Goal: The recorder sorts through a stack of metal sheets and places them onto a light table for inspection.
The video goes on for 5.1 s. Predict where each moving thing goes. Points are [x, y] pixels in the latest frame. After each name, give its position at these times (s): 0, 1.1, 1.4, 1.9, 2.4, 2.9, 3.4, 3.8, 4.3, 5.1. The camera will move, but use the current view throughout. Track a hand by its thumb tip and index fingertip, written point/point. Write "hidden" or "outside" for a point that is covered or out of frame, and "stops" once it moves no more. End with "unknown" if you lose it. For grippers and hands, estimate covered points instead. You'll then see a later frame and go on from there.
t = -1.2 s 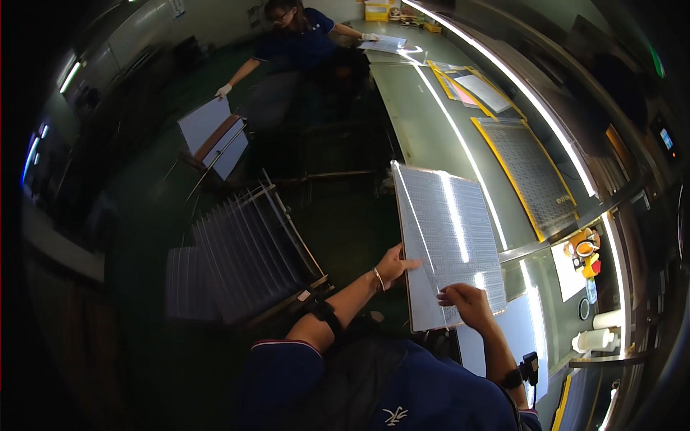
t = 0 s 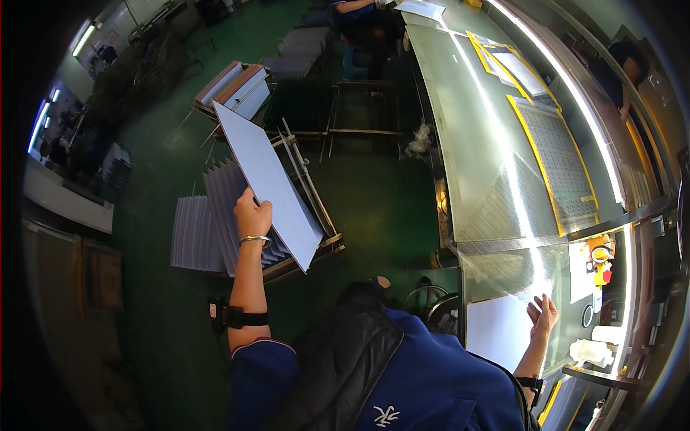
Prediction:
pale blue metal sheet: [271, 185] [285, 180] [300, 185] stops
transparent patterned film: [507, 264] [510, 262] [510, 269] [525, 309] [522, 356] [503, 352] [502, 353] [508, 355] [499, 352] [499, 352]
left hand: [264, 202]/[261, 191] [275, 174]/[273, 165] [275, 146]/[238, 146] [463, 318]/[481, 312] [517, 310]/[522, 302] [461, 299]/[488, 305] [455, 299]/[487, 307] [457, 297]/[490, 308] [447, 293]/[479, 300] [450, 295]/[482, 298]
right hand: [547, 295]/[543, 296] [546, 300]/[541, 301] [545, 300]/[541, 300] [537, 369]/[532, 365] [496, 426]/[497, 425] [487, 415]/[493, 414] [485, 417]/[490, 415] [487, 422]/[491, 421] [525, 391]/[530, 389] [522, 391]/[529, 389]

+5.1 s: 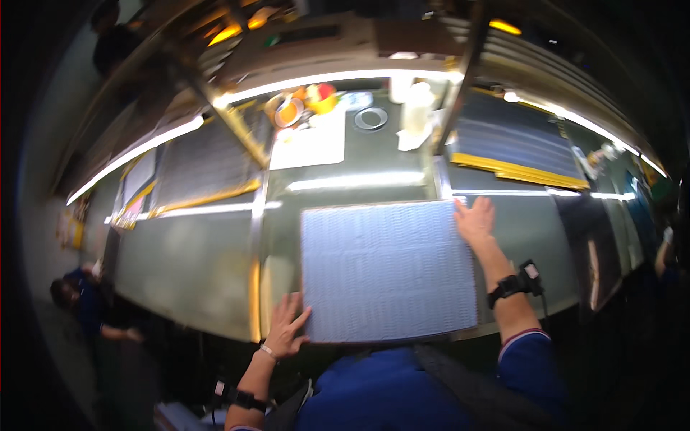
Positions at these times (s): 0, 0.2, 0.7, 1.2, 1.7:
left hand: [307, 339]/[310, 307] [311, 335]/[312, 310] [329, 238]/[316, 219] [327, 226]/[314, 207] [325, 227]/[314, 209]
right hand: [461, 213]/[461, 199] [457, 211]/[463, 194] [457, 214]/[463, 196] [474, 264]/[481, 236] [479, 306]/[487, 274]

